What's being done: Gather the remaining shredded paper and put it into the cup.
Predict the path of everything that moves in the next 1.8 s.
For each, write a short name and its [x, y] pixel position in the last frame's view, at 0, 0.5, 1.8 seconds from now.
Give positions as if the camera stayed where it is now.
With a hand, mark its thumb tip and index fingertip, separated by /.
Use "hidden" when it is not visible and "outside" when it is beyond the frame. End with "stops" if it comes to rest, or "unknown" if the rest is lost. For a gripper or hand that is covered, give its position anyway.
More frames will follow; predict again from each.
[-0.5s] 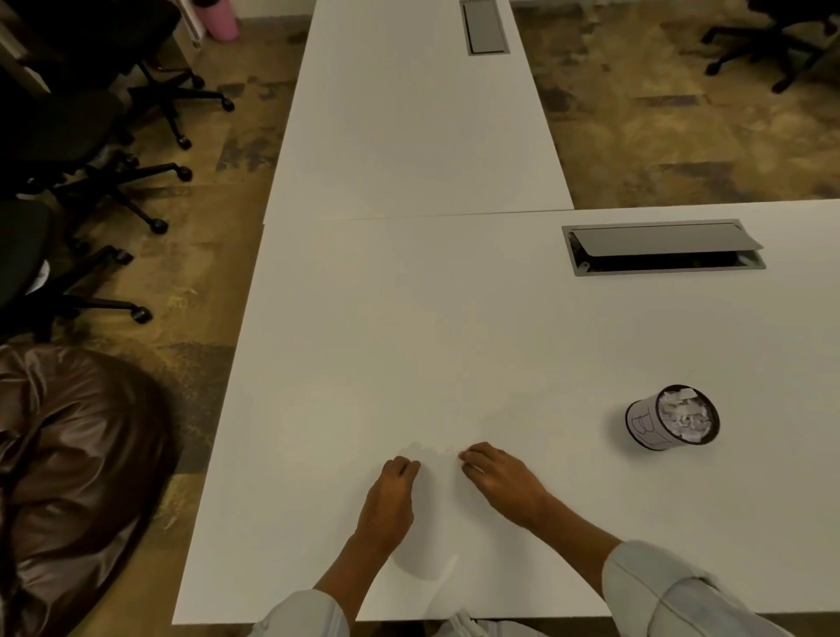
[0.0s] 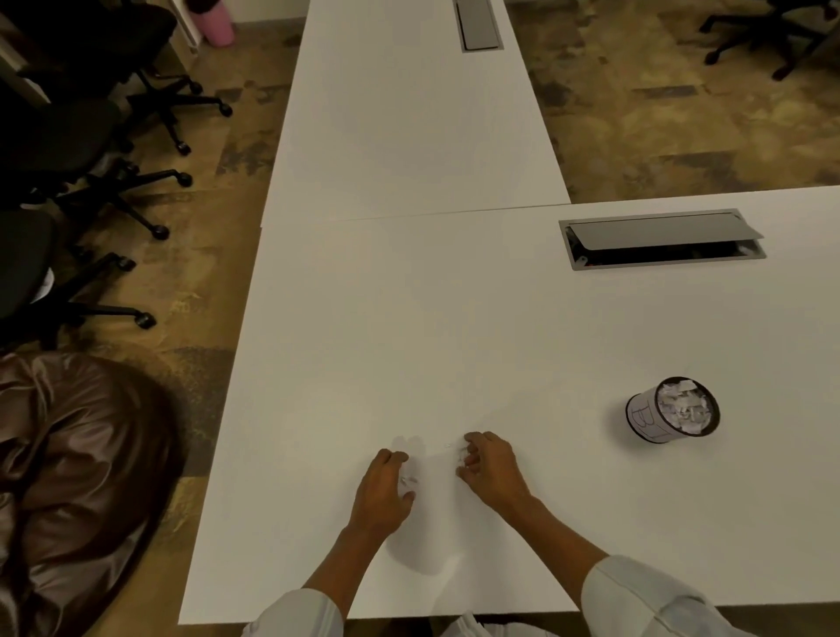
white shredded paper scraps: [408, 475] hidden [692, 393]
white shredded paper scraps: [465, 454] hidden [708, 403]
left hand: [415, 494]/[409, 458] [424, 517]/[424, 498] [682, 389]/[691, 388]
right hand: [458, 472]/[463, 442] [476, 512]/[454, 482] [723, 405]/[708, 395]

